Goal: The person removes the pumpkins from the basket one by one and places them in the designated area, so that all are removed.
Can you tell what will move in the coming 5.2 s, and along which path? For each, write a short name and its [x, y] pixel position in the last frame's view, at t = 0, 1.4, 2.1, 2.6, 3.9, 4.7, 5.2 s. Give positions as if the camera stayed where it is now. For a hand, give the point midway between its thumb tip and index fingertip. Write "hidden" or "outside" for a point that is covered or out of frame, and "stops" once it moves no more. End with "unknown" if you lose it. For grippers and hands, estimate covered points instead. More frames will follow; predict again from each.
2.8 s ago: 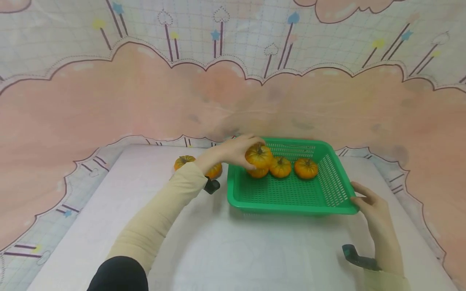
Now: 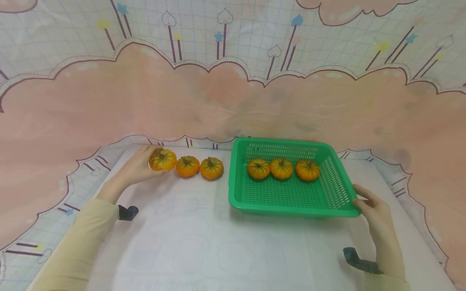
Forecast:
left hand: [159, 160] [160, 163] [158, 158] [161, 148] [221, 132] [258, 149] [262, 162]

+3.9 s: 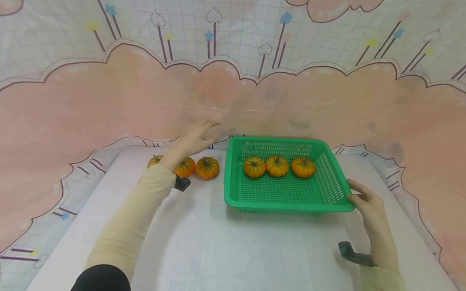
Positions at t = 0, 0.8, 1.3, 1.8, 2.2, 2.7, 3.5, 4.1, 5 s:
small orange pumpkin: [254, 167] [254, 167] [254, 167] [254, 167] [257, 168] [257, 168] [252, 159] [246, 151] [214, 159]
left hand: [215, 131] [253, 148] [257, 160] [256, 164] [256, 167] [256, 168] [251, 159] [243, 152] [212, 159]

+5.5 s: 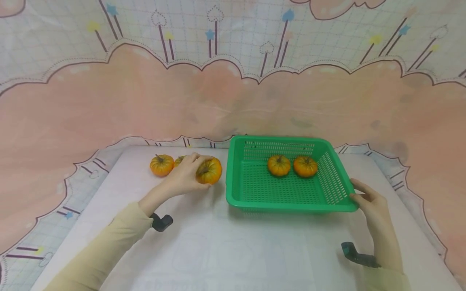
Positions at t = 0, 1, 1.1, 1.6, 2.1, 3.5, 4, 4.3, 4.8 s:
small orange pumpkin: [208, 171] [206, 188] stops
left hand: [207, 172] [205, 188] [205, 188] [204, 188] [205, 184] [244, 143] [264, 136] [271, 138] [275, 144]

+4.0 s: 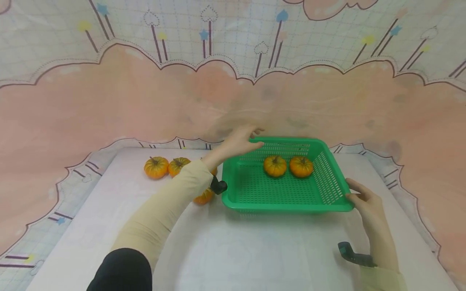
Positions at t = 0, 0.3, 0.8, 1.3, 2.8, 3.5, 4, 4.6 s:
small orange pumpkin: [275, 166] [275, 166] [275, 166] [275, 166] [279, 167] [279, 159] [278, 155] [273, 151]
left hand: [260, 137] [267, 138] [271, 145] [274, 149] [275, 167] [275, 158] [274, 155] [268, 151]

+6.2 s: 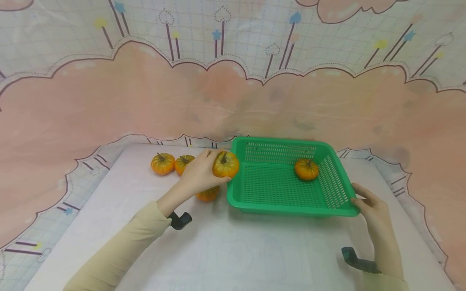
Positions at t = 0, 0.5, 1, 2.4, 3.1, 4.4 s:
small orange pumpkin: [226, 165] [208, 171] [196, 175] [182, 184] stops
left hand: [223, 164] [204, 170] [193, 173] [177, 182] [176, 181] [194, 148]

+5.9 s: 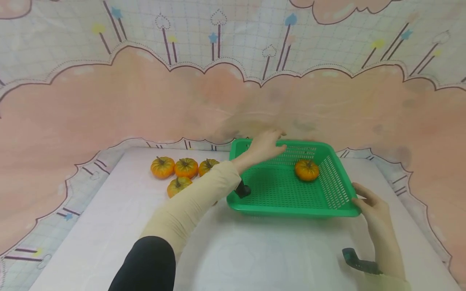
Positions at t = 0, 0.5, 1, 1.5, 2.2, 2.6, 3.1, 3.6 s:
left hand: [282, 141] [297, 149] [306, 158] [306, 164] [306, 168] [306, 171] [305, 170] [306, 165]

